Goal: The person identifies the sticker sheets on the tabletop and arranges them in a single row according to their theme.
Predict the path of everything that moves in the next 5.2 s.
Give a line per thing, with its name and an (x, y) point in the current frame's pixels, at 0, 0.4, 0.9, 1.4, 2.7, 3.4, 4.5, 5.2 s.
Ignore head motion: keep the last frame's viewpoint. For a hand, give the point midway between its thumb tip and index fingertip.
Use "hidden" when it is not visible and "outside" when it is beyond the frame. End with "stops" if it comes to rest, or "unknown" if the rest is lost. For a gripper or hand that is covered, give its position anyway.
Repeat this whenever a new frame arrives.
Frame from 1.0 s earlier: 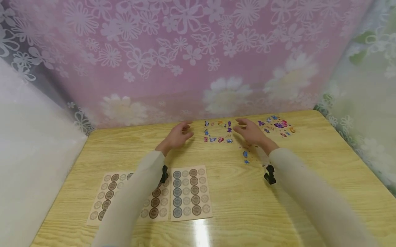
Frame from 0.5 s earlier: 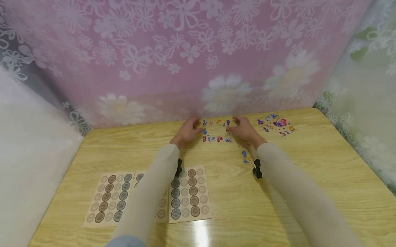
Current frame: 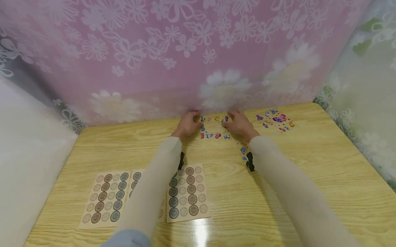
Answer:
clear sticker sheet with a border of colorful ponies: (215, 127) (215, 127) (215, 127) (215, 127) (213, 127) (219, 137) (227, 183) (227, 183)
left hand: (206, 118) (208, 119) (209, 119) (208, 117) (206, 119) (209, 124) (218, 172) (218, 174)
right hand: (229, 117) (228, 119) (227, 120) (227, 120) (227, 119) (234, 125) (241, 169) (240, 170)

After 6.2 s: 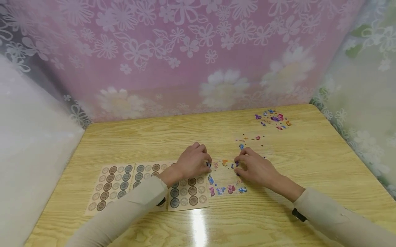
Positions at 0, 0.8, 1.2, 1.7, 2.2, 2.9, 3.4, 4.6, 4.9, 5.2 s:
clear sticker sheet with a few sparse stickers: (254, 144) (254, 144) (254, 144) (254, 144) (254, 144) (254, 143) (255, 144) (262, 151) (266, 160) (268, 167)
left hand: (216, 166) (224, 147) (232, 140) (238, 135) (241, 139) (243, 137) (244, 137) (249, 140) (251, 148) (250, 155)
right hand: (239, 166) (256, 144) (268, 139) (268, 138) (266, 137) (266, 137) (266, 136) (269, 139) (271, 146) (273, 154)

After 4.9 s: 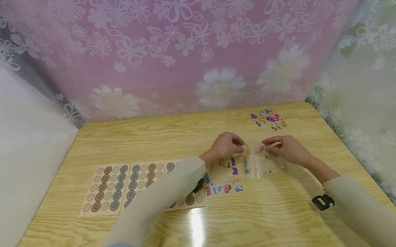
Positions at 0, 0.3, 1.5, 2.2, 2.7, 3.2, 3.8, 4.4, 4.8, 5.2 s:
clear sticker sheet with a few sparse stickers: (262, 159) (264, 167) (262, 169) stops
clear sticker sheet with large purple and pink ponies: (269, 119) (269, 119) (269, 119) (269, 119) (269, 119) (269, 119) (269, 119) (269, 119) (266, 119) (250, 129)
left hand: (247, 147) (246, 154) (245, 157) (245, 157) (245, 156) (246, 151) (245, 130) (248, 128) (245, 128) (239, 129)
right hand: (267, 145) (269, 152) (267, 156) (268, 157) (270, 157) (270, 154) (286, 124) (283, 115) (277, 122) (261, 134)

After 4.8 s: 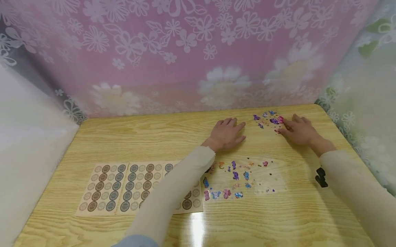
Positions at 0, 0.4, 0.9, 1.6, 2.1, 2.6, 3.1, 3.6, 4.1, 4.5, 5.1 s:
clear sticker sheet with large purple and pink ponies: (272, 122) (254, 133) (251, 134) (252, 133) (252, 133) (252, 134) (254, 135) (254, 132) (281, 136) (299, 156) (306, 169)
left hand: (249, 130) (243, 131) (238, 127) (240, 130) (240, 130) (241, 130) (242, 132) (243, 123) (268, 131) (285, 149) (286, 162)
right hand: (284, 125) (266, 138) (262, 123) (258, 124) (258, 124) (258, 125) (262, 129) (263, 123) (289, 124) (308, 143) (313, 155)

